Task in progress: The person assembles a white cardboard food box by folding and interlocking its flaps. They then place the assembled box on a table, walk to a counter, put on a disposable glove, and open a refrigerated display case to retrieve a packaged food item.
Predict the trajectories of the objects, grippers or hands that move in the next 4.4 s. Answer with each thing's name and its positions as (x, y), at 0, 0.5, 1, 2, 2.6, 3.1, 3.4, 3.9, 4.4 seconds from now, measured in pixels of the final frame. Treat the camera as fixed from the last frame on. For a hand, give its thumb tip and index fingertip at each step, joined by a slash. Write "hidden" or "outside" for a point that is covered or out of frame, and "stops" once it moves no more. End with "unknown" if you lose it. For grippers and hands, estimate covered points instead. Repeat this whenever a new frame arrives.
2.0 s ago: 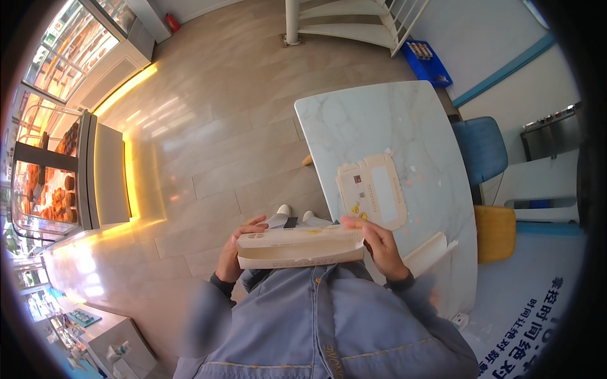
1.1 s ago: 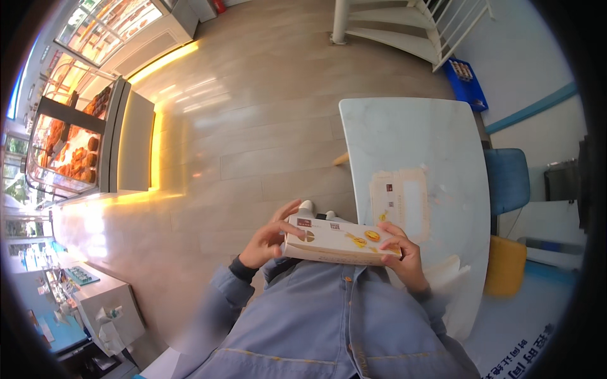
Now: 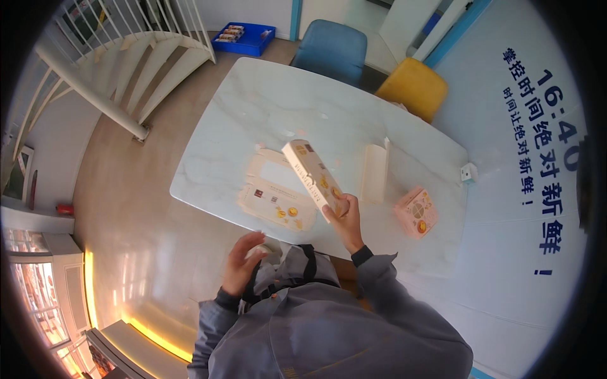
assembled white cardboard food box: (316, 178) (252, 202) (283, 183) (386, 169) (385, 170) (385, 160) (380, 164) stops
left hand: (260, 250)/(258, 233) (270, 222)/(262, 206) (281, 223)/(271, 204) (277, 231)/(278, 223) (277, 236)/(281, 229) (274, 240)/(277, 233) (269, 245)/(273, 239) (265, 249)/(268, 242) (265, 251)/(268, 245)
right hand: (323, 210)/(338, 198) (291, 245)/(300, 206) (293, 239)/(306, 202) (374, 198)/(384, 188) (384, 195)/(388, 191) (374, 190)/(376, 186) (392, 185)/(401, 179) (384, 177)/(390, 169) (314, 195)/(331, 190)

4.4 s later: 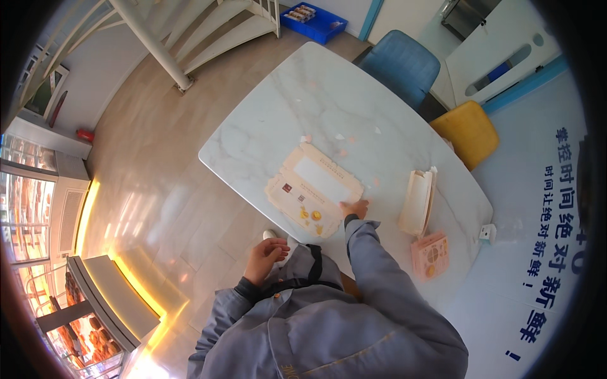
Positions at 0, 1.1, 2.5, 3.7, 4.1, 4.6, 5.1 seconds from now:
flat die-cut cardboard box blank: (315, 191) (269, 195) (566, 180) (555, 185) (558, 191) (558, 194) (564, 191)
left hand: (281, 248)/(285, 242) (259, 196)/(263, 187) (387, 196)/(392, 188) (396, 174)/(399, 169) (395, 175)/(399, 173) (396, 186)/(401, 175) (396, 162)/(396, 163)
right hand: (341, 203)/(358, 203) (393, 177)/(387, 179) (463, 212)/(462, 208) (467, 213)/(464, 210) (464, 214)/(461, 212) (462, 212)/(460, 209) (477, 217)/(474, 212)

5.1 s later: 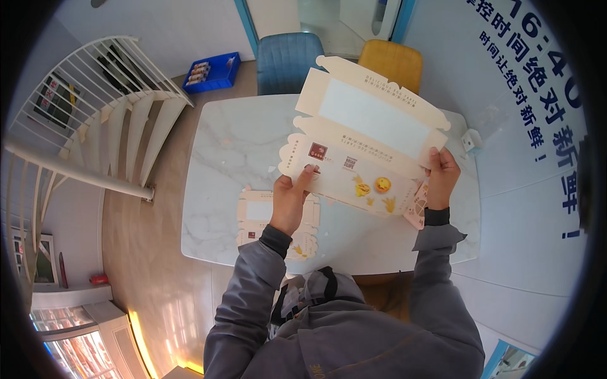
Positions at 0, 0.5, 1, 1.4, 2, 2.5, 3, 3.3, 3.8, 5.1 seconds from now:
flat die-cut cardboard box blank: (366, 138) (369, 142) (369, 139) (367, 136) (372, 141) (374, 140) (347, 147) (285, 147) (180, 261) (180, 331)
left hand: (309, 169)/(314, 167) (318, 182)/(315, 166) (314, 174)/(316, 166) (307, 168)/(310, 163) (311, 168)/(313, 164) (314, 168)/(318, 164) (270, 187)/(266, 173) (214, 218)/(211, 206) (221, 287)/(216, 265) (196, 333)/(197, 332)
right hand: (433, 148)/(429, 145) (436, 150)/(433, 146) (437, 151)/(434, 145) (438, 150)/(435, 144) (443, 151)/(437, 152) (443, 157)/(439, 154) (421, 158)/(416, 154) (360, 167)/(355, 165) (246, 304)/(218, 301) (206, 319)/(204, 313)

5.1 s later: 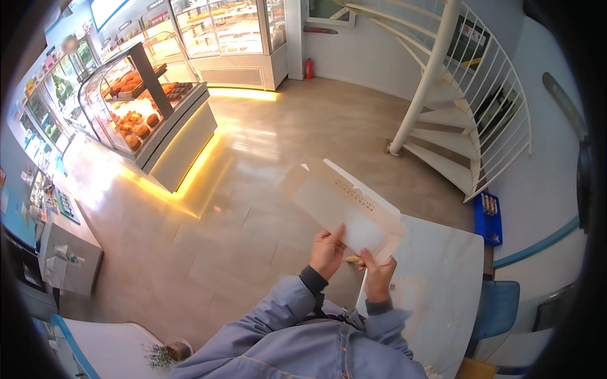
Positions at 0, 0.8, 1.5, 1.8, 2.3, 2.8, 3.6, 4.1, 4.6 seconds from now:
flat die-cut cardboard box blank: (345, 207) (335, 227) (343, 221) (341, 223) (340, 241) (358, 253) (370, 244) (343, 262) (344, 266)
left hand: (338, 223)/(340, 225) (310, 218)/(333, 217) (334, 229)/(319, 209) (343, 239)/(347, 233) (364, 258)/(363, 249) (319, 237)/(328, 236) (337, 240)/(337, 229) (362, 231)/(377, 219) (372, 240)/(374, 233)
right hand: (364, 249)/(367, 246) (365, 279)/(364, 255) (346, 259)/(376, 236) (354, 258)/(366, 244) (377, 257)/(375, 255) (393, 258)/(394, 258) (402, 230)/(406, 216) (391, 242)/(383, 230) (387, 255)/(383, 238)

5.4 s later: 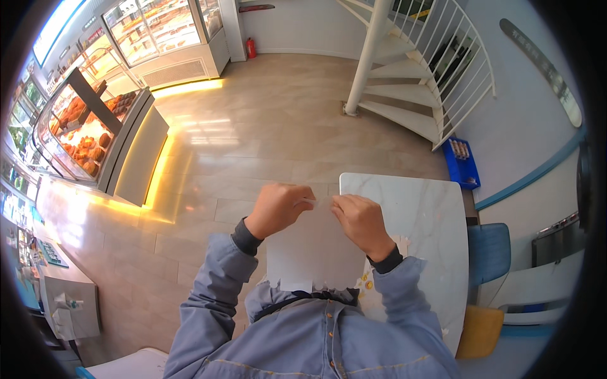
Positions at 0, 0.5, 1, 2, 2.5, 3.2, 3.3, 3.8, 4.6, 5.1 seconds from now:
flat die-cut cardboard box blank: (313, 244) (317, 243) (326, 247) (312, 244) (316, 246) (308, 245) (304, 243) (333, 215) (340, 193) (322, 180)
left hand: (310, 205)/(309, 200) (302, 199)/(299, 193) (306, 208)/(309, 206) (296, 211)/(303, 204) (298, 219)/(306, 216) (306, 207)/(307, 198) (307, 203)/(306, 194) (295, 223)/(286, 219) (312, 228)/(314, 223) (284, 210)/(287, 205)
right hand: (334, 213)/(335, 201) (337, 206)/(335, 196) (343, 211)/(338, 207) (333, 216)/(326, 209) (333, 218)/(322, 215) (328, 217)/(327, 213) (330, 213)/(330, 211) (387, 176)/(392, 168) (316, 240)/(321, 226) (330, 242)/(330, 227)

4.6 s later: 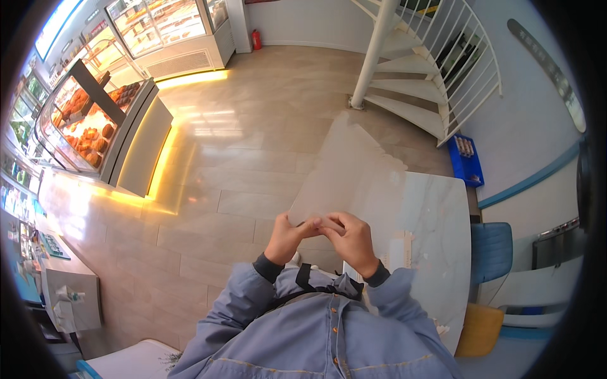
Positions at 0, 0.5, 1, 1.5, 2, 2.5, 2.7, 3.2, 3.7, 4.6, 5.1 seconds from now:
flat die-cut cardboard box blank: (347, 185) (330, 171) (309, 191) (310, 168) (300, 170) (338, 171) (328, 194) (316, 178) (322, 178) (321, 186) (314, 210)
left hand: (319, 220)/(320, 215) (290, 201)/(293, 196) (311, 228)/(313, 212) (304, 220)/(300, 208) (304, 218)/(300, 212) (295, 219)/(305, 203) (288, 215)/(295, 207) (300, 211)/(304, 205) (312, 223)/(311, 210) (289, 209)/(294, 208) (266, 205)/(279, 200)
right hand: (322, 232)/(327, 218) (336, 235)/(337, 219) (323, 238)/(321, 231) (325, 242)/(340, 217) (336, 227)/(361, 200) (380, 208)/(385, 203) (383, 207)/(384, 198) (311, 244)/(316, 223) (322, 234)/(315, 225) (307, 242)/(310, 236) (367, 198)/(371, 184)

